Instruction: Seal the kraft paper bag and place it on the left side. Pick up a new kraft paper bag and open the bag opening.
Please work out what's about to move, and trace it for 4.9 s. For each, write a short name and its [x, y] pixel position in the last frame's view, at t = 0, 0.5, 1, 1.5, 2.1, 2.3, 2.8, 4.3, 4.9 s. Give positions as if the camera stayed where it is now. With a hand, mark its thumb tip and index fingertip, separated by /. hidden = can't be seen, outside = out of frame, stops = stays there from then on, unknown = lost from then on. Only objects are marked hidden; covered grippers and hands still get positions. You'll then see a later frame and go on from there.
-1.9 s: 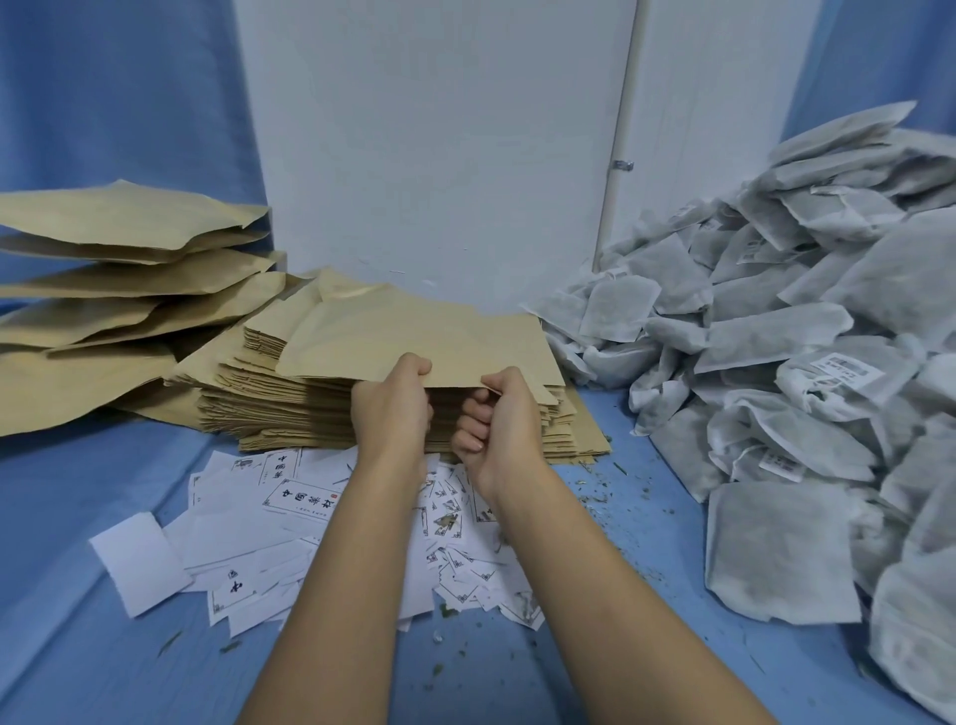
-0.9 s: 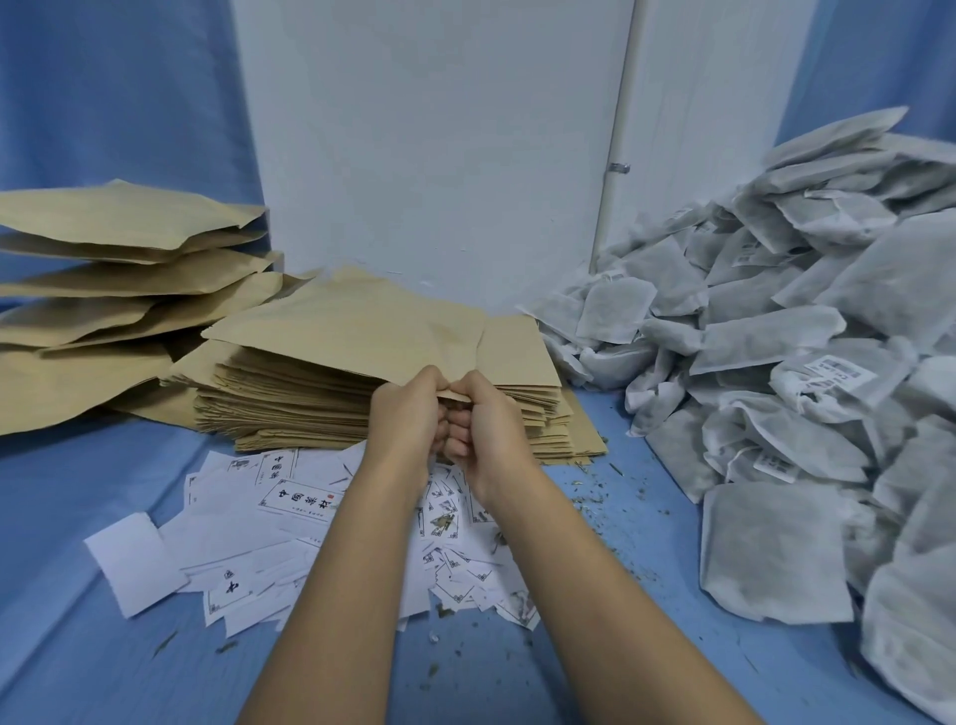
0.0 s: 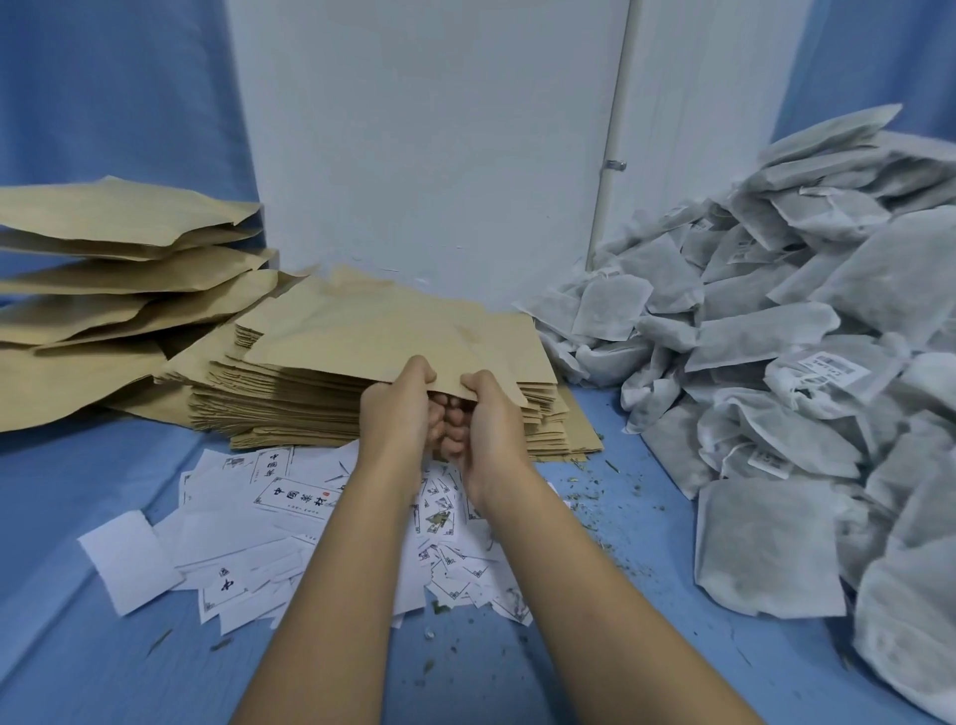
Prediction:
kraft paper bag: [385, 335] [428, 341] [411, 340] [367, 330] [113, 128] [96, 145] [69, 153] [204, 207] [204, 207]
kraft paper bag: hidden hidden hidden hidden [425, 327] [425, 327] [425, 327] [347, 259] [436, 307]
left hand: [429, 375]/[436, 395] [378, 370]/[371, 387] [317, 378]/[341, 385] [399, 379]/[380, 352] [160, 202]/[138, 181] [102, 201]/[102, 184] [54, 201]/[55, 201] [308, 327]/[320, 262] [433, 352]/[452, 332]
right hand: [459, 383]/[456, 399] [500, 384]/[503, 400] [489, 387]/[491, 404] [446, 378]/[433, 394] [227, 225]/[222, 214] [171, 207]/[169, 203] [141, 201]/[152, 199] [444, 404]/[408, 351] [448, 363]/[451, 362]

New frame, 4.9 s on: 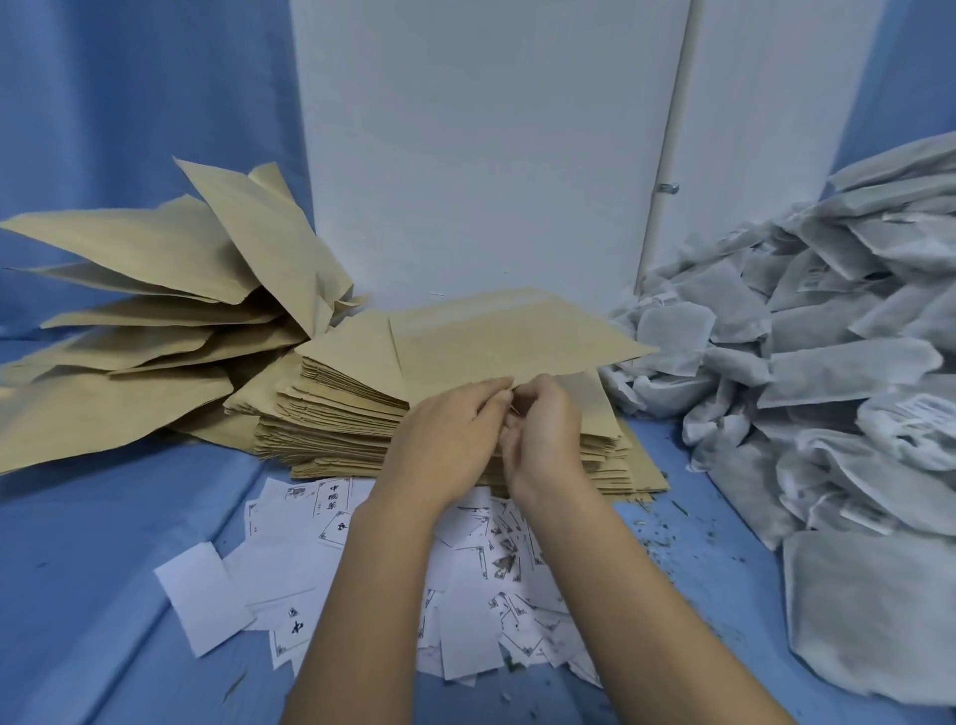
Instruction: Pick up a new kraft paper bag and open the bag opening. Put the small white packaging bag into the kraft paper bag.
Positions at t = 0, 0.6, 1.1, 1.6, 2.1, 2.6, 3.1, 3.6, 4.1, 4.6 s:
kraft paper bag: [500, 341] [503, 352] [502, 353] [507, 377] [549, 265] [457, 347] [459, 366] [501, 367] [540, 350] [589, 339]
left hand: [500, 388]/[517, 367] [488, 399]/[502, 393] [495, 387]/[499, 387] [414, 408]/[434, 352] [491, 368]/[517, 407] [432, 429]/[434, 403] [397, 375]/[347, 342] [477, 361]/[477, 323] [468, 338]/[480, 339] [513, 334]/[526, 342]
right hand: [512, 399]/[518, 398] [505, 414]/[523, 401] [509, 413]/[522, 404] [555, 407]/[544, 392] [505, 382]/[508, 299] [554, 409]/[519, 331] [552, 392]/[564, 334] [577, 330]/[582, 331] [685, 422]/[697, 403] [672, 421]/[696, 395]

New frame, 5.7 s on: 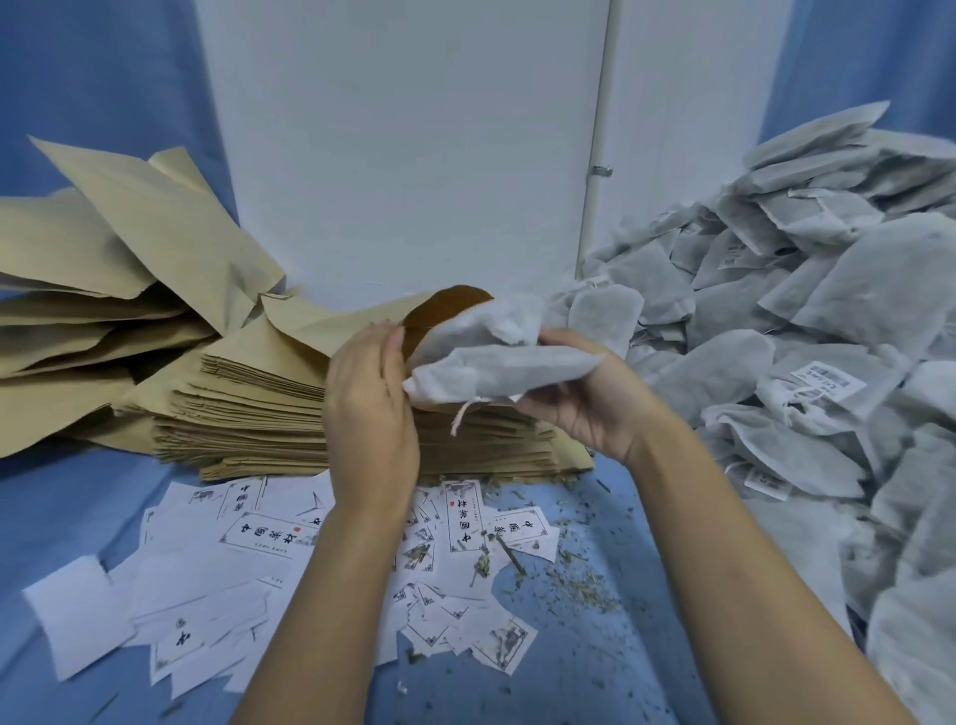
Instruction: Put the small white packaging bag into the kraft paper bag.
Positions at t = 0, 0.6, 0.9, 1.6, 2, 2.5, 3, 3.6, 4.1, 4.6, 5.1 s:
kraft paper bag: [396, 326] [417, 324] [418, 325] [456, 303] [468, 288] [471, 274] [456, 300] [404, 292] [402, 298] stops
bunch of white sachets: [493, 356] hidden hidden [439, 303] [453, 295] [458, 289] [440, 311] [378, 305] [373, 314] [376, 319] [379, 312]
bunch of white sachets: [603, 318] [603, 318] [603, 318] [603, 318] [594, 323] [567, 338] [574, 358] [504, 365] [492, 378] [497, 369] [497, 364]
white sachet with barcode label: hidden hidden hidden hidden hidden hidden hidden [458, 389] [451, 406] [477, 477] [477, 477]
left hand: [390, 341]/[393, 327] [395, 335]/[405, 332] [393, 335]/[404, 331] [395, 289]/[410, 299] [404, 274]/[423, 296] [397, 264]/[423, 285] [351, 297]/[388, 319] [283, 308]/[322, 296] [282, 313]/[325, 309] stops
right hand: [530, 332]/[505, 343] [441, 350]/[430, 373] [430, 342]/[424, 375] [551, 372]/[553, 316] [550, 360]/[543, 339] [577, 351]/[579, 331] [526, 377]/[547, 364] [475, 398]/[528, 335] [507, 412]/[497, 355] [475, 385]/[508, 337] [530, 345]/[550, 314]

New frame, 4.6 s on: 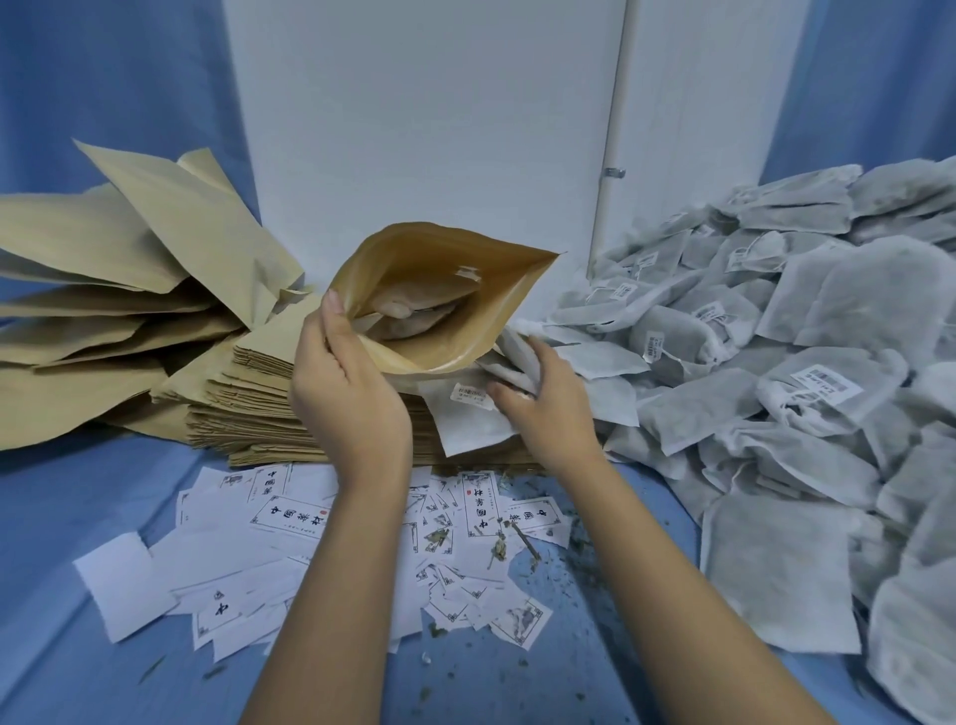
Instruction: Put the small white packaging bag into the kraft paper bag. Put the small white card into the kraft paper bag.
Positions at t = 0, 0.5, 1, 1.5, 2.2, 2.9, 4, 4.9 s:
kraft paper bag: [430, 297] [428, 295] [437, 324] [440, 319] [441, 321] [440, 339] [438, 326] [444, 329]
bunch of white sachets: [515, 362] [515, 358] [510, 358] [444, 348] [447, 340] [451, 331] hidden hidden
white sachet with barcode label: [471, 411] [471, 411] [471, 411] [471, 411] [471, 411] [485, 471] [462, 338] [454, 349]
left hand: [317, 308]/[357, 306] [322, 307]/[359, 308] [390, 327]/[407, 324] [414, 323]/[431, 327] [415, 322]/[441, 330] [400, 336]/[422, 349] [416, 333]/[435, 341] [426, 341]/[441, 341]
right hand: [492, 378]/[523, 333] [546, 340]/[565, 311] [543, 359]/[498, 342] [454, 353]/[431, 356] [462, 314]/[459, 348] [516, 463]/[480, 413] [476, 325]/[471, 329] [467, 337]/[469, 353]

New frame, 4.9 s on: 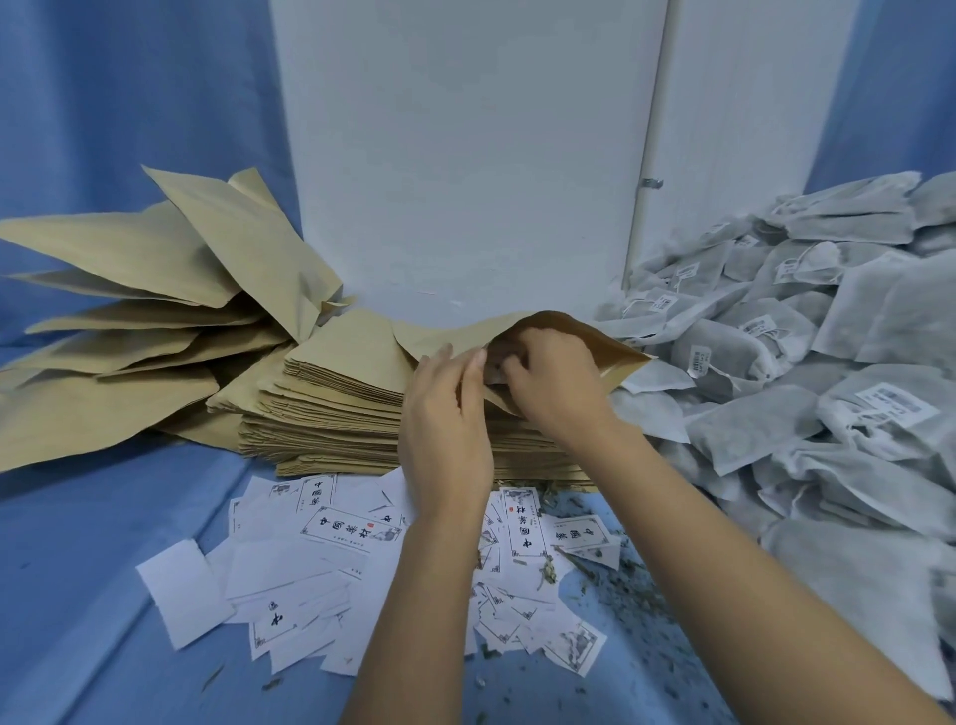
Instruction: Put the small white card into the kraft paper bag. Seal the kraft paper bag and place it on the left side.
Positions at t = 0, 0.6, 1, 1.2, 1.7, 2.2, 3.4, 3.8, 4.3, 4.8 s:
kraft paper bag: [493, 344] [510, 360] [506, 361] [508, 362] [504, 354] [503, 355] [506, 362] [506, 366] [510, 370] [499, 369]
small white printed card: [523, 522] [524, 525] [521, 522] [522, 519] [518, 429] [524, 382] hidden hidden hidden hidden
left hand: [476, 357]/[489, 356] [458, 366]/[462, 358] [446, 366]/[452, 360] [444, 366]/[450, 361] [444, 366]/[448, 360] [446, 367]/[452, 362] [492, 407]/[489, 411] [475, 401]/[465, 410] [462, 399]/[453, 406] [433, 388]/[423, 399]
right hand: [513, 352]/[514, 367] [520, 535]/[510, 494] [516, 536]/[507, 489] [517, 539]/[519, 495] [506, 438]/[528, 414] [536, 374]/[530, 367] [480, 385]/[475, 411] [488, 393]/[486, 407] [498, 396]/[493, 412] [509, 394]/[513, 408]

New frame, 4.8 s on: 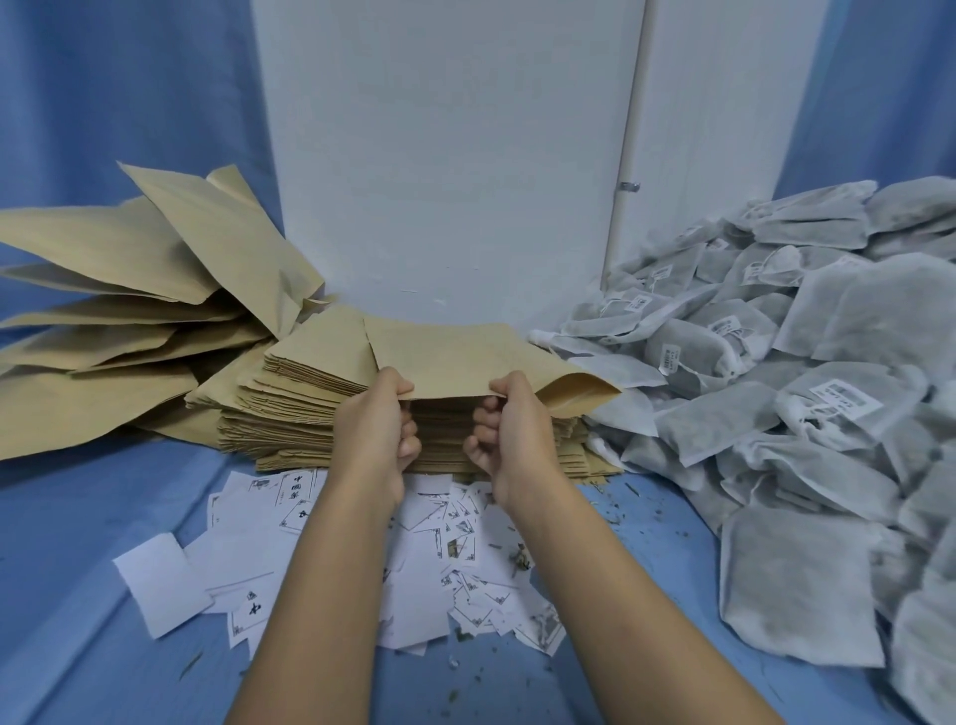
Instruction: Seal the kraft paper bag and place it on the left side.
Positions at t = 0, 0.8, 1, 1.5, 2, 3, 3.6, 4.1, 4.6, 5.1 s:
kraft paper bag: [475, 365] [461, 372] [464, 369] [443, 369] [414, 366] [376, 360] [414, 366] [442, 368] [411, 361] [219, 201]
left hand: [411, 384]/[401, 394] [431, 406]/[427, 423] [438, 406]/[435, 425] [452, 397]/[455, 420] [448, 396]/[453, 417] [452, 408]/[455, 427] [448, 404]/[460, 426] [418, 401]/[422, 420] [414, 396]/[406, 380] [211, 212]/[209, 213]
right hand: [485, 389]/[489, 403] [470, 405]/[475, 420] [475, 404]/[479, 420] [470, 404]/[473, 424] [488, 407]/[504, 420] [462, 411]/[455, 429] [476, 408]/[470, 418] [485, 408]/[488, 416] [441, 401]/[434, 410] [274, 252]/[294, 267]

